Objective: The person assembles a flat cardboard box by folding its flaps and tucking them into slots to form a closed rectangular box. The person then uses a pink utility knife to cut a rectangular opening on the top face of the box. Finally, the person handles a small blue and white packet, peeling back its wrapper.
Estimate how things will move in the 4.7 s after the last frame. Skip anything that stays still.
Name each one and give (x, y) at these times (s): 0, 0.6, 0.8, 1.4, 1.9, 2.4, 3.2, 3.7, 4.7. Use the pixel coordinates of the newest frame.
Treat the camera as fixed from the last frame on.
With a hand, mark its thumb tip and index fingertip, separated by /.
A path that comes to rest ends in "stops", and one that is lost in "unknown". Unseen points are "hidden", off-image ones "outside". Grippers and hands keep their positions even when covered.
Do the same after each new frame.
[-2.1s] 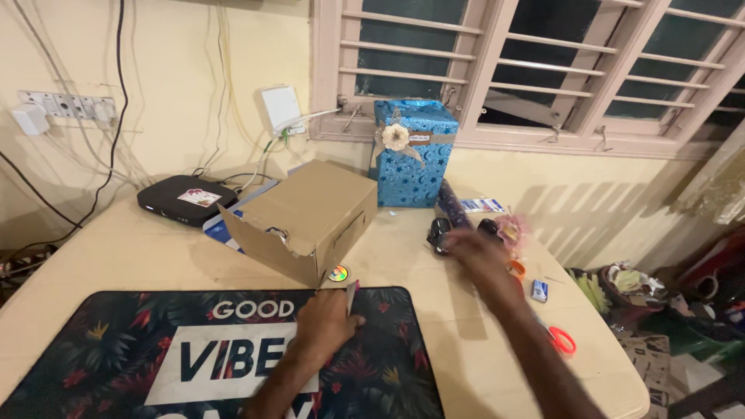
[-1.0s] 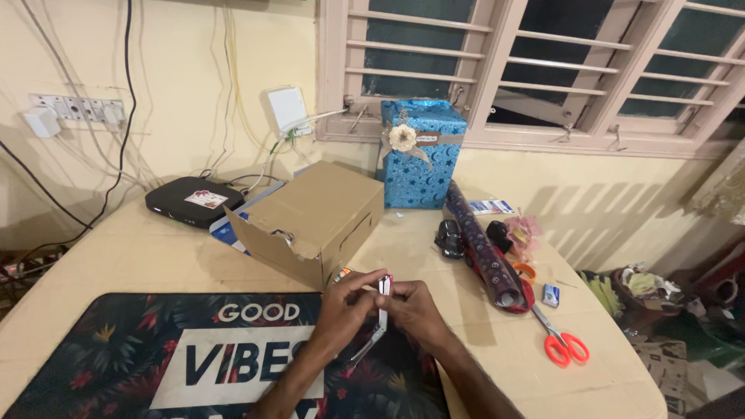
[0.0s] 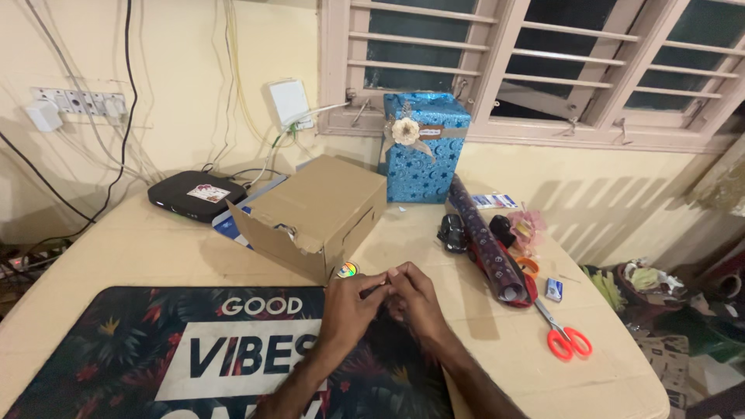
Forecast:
small pink and silver stapler: (382, 289) (380, 274) (382, 295) (385, 317) (380, 320) (372, 309) (364, 296) (374, 315) (366, 300)
left hand: (389, 284)/(385, 272) (349, 263)/(351, 260) (363, 280)/(364, 271) (363, 285)/(369, 279) (363, 289)/(370, 278) (363, 287)/(369, 283) stops
right hand: (395, 272)/(391, 282) (421, 264)/(419, 270) (422, 260)/(424, 264) (375, 297)/(368, 280) (377, 303)/(365, 281) (381, 304)/(366, 289) (370, 314)/(377, 305) (371, 313)/(364, 282) (363, 317)/(369, 300)

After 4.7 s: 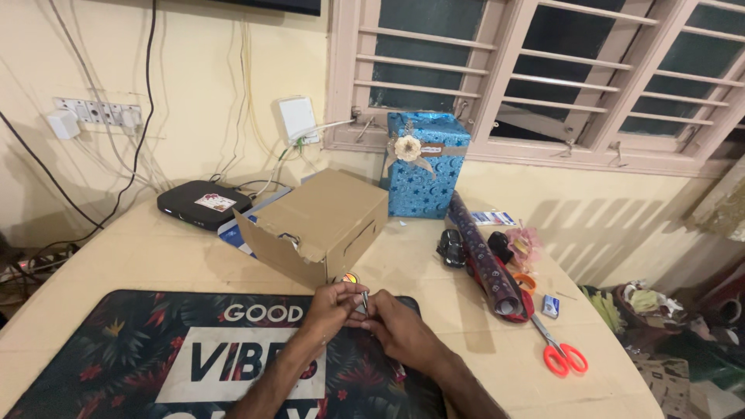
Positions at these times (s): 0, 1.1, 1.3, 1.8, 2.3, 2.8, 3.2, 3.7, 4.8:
small pink and silver stapler: (368, 311) (378, 315) (378, 313) (372, 306) (366, 298) (364, 298) (361, 297) (361, 302) (367, 308)
right hand: (365, 327)/(372, 310) (403, 299)/(397, 286) (398, 286)/(388, 279) (377, 300)/(374, 286) (370, 308)/(374, 300) (368, 311)/(371, 304) (368, 313)/(361, 298) (369, 316)/(372, 290) (370, 314)/(369, 306)

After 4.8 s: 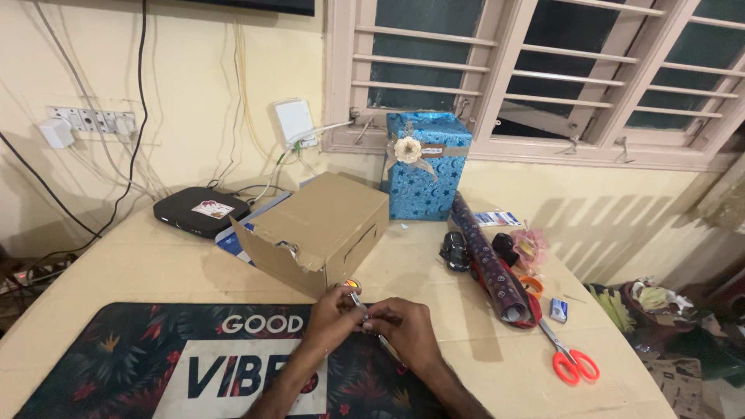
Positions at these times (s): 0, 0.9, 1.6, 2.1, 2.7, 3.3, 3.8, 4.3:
small pink and silver stapler: (368, 317) (363, 313) (361, 311) (365, 316) (376, 321) (377, 311) (379, 301) (376, 303)
left hand: (362, 308)/(360, 292) (351, 299)/(359, 291) (353, 300)/(360, 295) (351, 297)/(362, 296) (358, 307)/(363, 294) (371, 307)/(373, 287) (381, 312)/(379, 296) (381, 311)/(378, 296)
right hand: (370, 323)/(370, 314) (370, 326)/(358, 310) (365, 319)/(368, 308) (366, 311)/(368, 306) (399, 349)/(393, 307) (383, 323)/(382, 317) (386, 311)/(383, 296) (388, 309)/(385, 293)

